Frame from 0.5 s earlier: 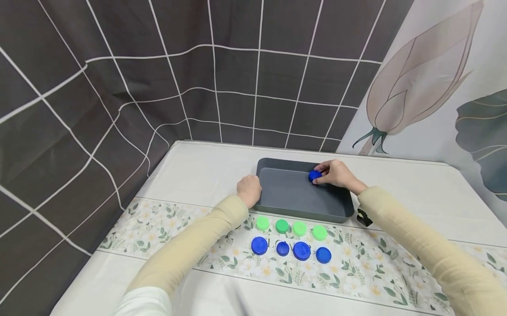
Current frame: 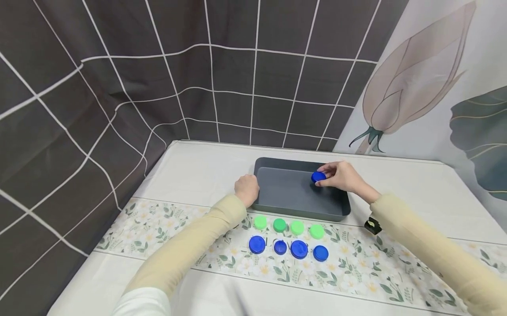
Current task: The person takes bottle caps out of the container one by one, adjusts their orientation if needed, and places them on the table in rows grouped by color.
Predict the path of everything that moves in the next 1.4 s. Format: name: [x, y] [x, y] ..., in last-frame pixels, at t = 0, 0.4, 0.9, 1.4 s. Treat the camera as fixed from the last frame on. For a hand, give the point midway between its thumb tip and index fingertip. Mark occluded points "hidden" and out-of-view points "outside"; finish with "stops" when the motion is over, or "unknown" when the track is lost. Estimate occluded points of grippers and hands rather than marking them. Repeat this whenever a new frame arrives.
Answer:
blue bottle cap: [318, 177] [324, 186] [330, 202] hidden
right hand: [322, 178] [327, 189] [334, 205] unknown

